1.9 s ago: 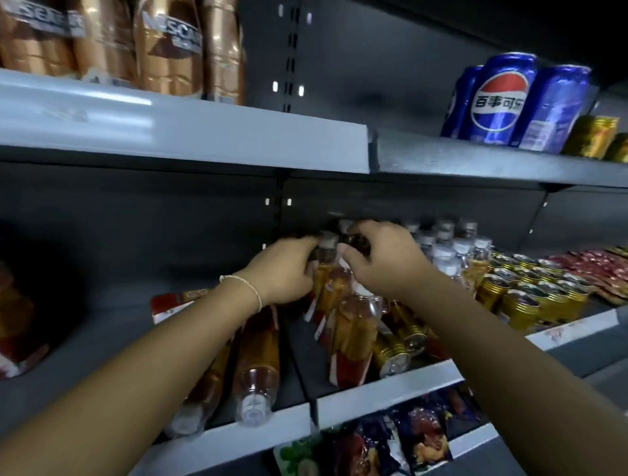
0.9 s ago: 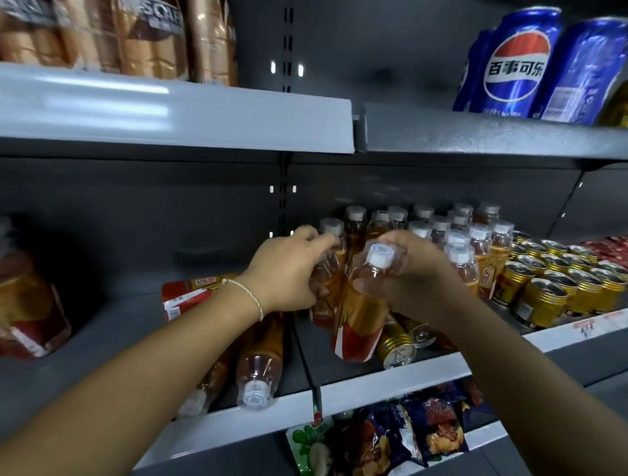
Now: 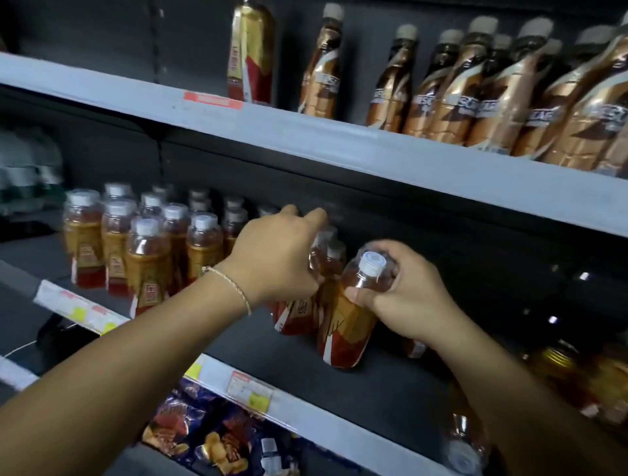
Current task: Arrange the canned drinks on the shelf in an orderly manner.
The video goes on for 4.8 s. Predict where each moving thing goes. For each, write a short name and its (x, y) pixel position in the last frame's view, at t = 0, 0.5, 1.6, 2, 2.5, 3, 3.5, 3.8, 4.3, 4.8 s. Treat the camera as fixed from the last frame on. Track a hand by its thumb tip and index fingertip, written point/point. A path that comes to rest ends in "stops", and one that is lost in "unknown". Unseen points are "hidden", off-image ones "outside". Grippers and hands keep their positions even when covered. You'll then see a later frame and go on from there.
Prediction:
amber drink bottle with white cap: (353, 312) (258, 285) (301, 277) stops
amber drink bottle with white cap: (299, 292) (203, 273) (240, 287) (257, 268) stops
left hand: (315, 269)/(321, 222) (212, 265)/(216, 227) (263, 253)/(264, 224) (426, 294)/(423, 277) (593, 392)/(594, 372) outside outside outside outside outside
right hand: (347, 297)/(359, 257) (253, 272)/(265, 246) (309, 247)/(304, 227) (461, 300)/(457, 273) outside outside outside outside outside outside

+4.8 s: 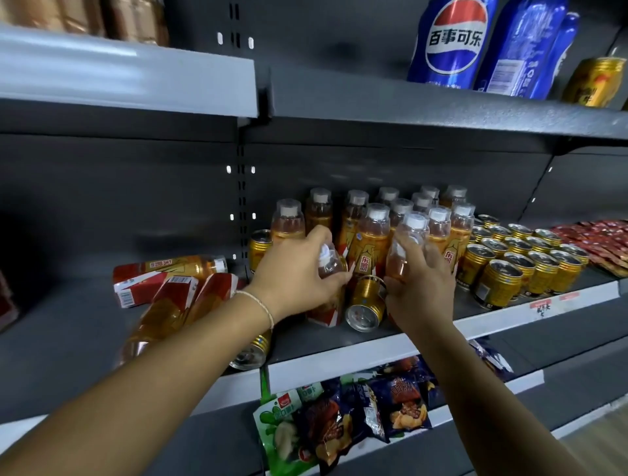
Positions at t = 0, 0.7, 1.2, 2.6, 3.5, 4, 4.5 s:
amber drink bottle with white cap: (329, 286) (9, 238) outside outside hidden hidden hidden
amber drink bottle with white cap: (405, 260) (159, 242) outside outside hidden hidden hidden
amber drink bottle with white cap: (370, 247) (370, 247) (370, 247) (370, 247) (370, 247) (370, 247) (392, 242)
amber drink bottle with white cap: (438, 236) (438, 236) (438, 236) (438, 236) (438, 236) (438, 236) (415, 256)
left hand: (352, 270)/(330, 242) (90, 228)/(46, 166) outside outside (241, 268)/(250, 232) (361, 252)/(374, 211) (377, 250)/(386, 201)
right hand: (390, 280)/(400, 231) (155, 273)/(141, 208) outside outside (259, 274)/(264, 264) (400, 250)/(408, 220) (404, 250)/(420, 212)

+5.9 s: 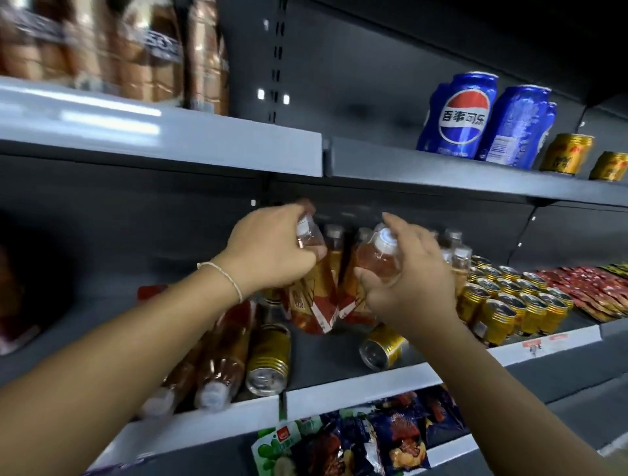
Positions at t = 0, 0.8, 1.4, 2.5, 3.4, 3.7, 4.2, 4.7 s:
amber drink bottle with white cap: (310, 278) outside outside hidden hidden hidden hidden outside
amber drink bottle with white cap: (371, 275) outside outside outside stops
amber drink bottle with white cap: (308, 265) (308, 265) (308, 265) (308, 265) (311, 279) (309, 281) (294, 266) (142, 275)
amber drink bottle with white cap: hidden hidden hidden hidden (336, 260) (333, 265) (342, 244) (231, 254)
left hand: (324, 245)/(315, 214) outside outside (161, 297)/(161, 287) (324, 272)/(318, 229) (318, 279)/(312, 231) (300, 266)/(287, 212) (165, 274)/(129, 197)
right hand: (355, 271)/(384, 214) outside outside (211, 311)/(218, 307) (329, 255)/(327, 215) (326, 257)/(324, 218) (335, 245)/(343, 219) (235, 274)/(242, 214)

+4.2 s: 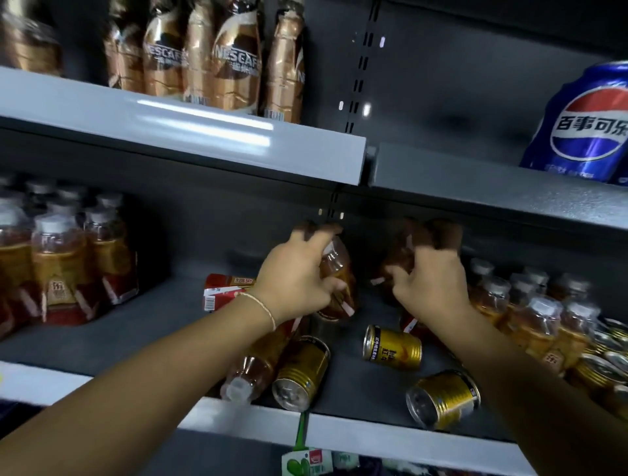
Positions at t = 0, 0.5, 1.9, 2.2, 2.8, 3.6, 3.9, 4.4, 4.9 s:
amber drink bottle with white cap: (336, 280) (169, 261) outside outside outside outside outside outside hidden
amber drink bottle with white cap: (397, 267) (252, 255) (114, 278) (138, 261) (142, 248) (147, 241) (123, 239) stops
left hand: (344, 282)/(337, 223) (205, 263)/(186, 190) outside (8, 276)/(22, 211) (6, 293)/(13, 226) outside/(15, 220) outside/(11, 221) (154, 319)/(146, 267) (403, 341)/(410, 300)
right hand: (391, 267)/(405, 239) (267, 276)/(280, 217) (122, 267)/(127, 214) (145, 248)/(144, 207) (137, 264)/(166, 207) (152, 263)/(162, 253) (128, 277)/(153, 250) (245, 300)/(255, 289) (474, 339)/(477, 323)

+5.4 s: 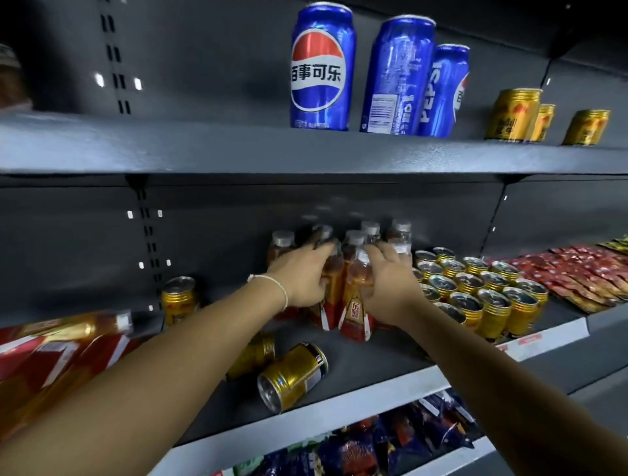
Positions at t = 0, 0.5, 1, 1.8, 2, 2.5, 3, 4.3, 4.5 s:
amber drink bottle with white cap: (330, 285) (324, 291) (288, 286) hidden hidden hidden hidden hidden hidden
amber drink bottle with white cap: (358, 294) (362, 299) (344, 281) outside hidden hidden outside outside outside
left hand: (323, 280)/(336, 235) (326, 284)/(333, 263) (288, 292)/(285, 242) unknown
right hand: (365, 286)/(368, 242) (354, 299)/(367, 252) (328, 293)/(347, 231) unknown

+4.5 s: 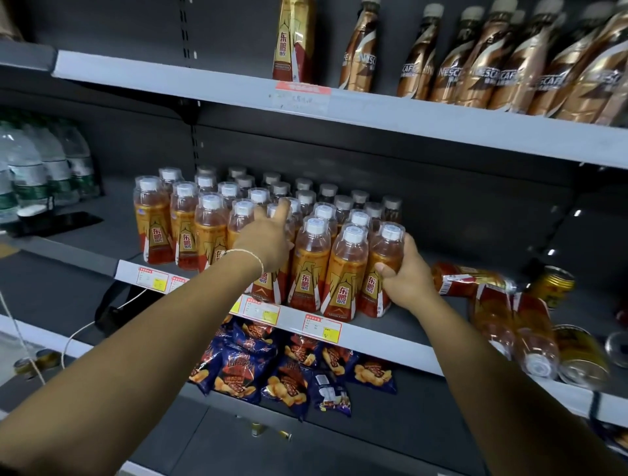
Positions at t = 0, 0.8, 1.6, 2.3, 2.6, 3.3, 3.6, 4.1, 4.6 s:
amber drink bottle with white cap: (269, 263) (281, 258) stops
amber drink bottle with white cap: outside outside outside outside outside outside (604, 256) (442, 246) (425, 253)
amber drink bottle with white cap: hidden outside outside outside outside outside outside (485, 237) (438, 244)
left hand: (282, 241)/(284, 195) (473, 279)/(466, 257) outside outside outside outside outside/(621, 218) (458, 254)/(457, 214) (424, 247)/(423, 222)
right hand: (377, 264)/(394, 231) (539, 302)/(541, 274) outside outside outside outside outside (481, 242)/(493, 213) (437, 252)/(435, 219)

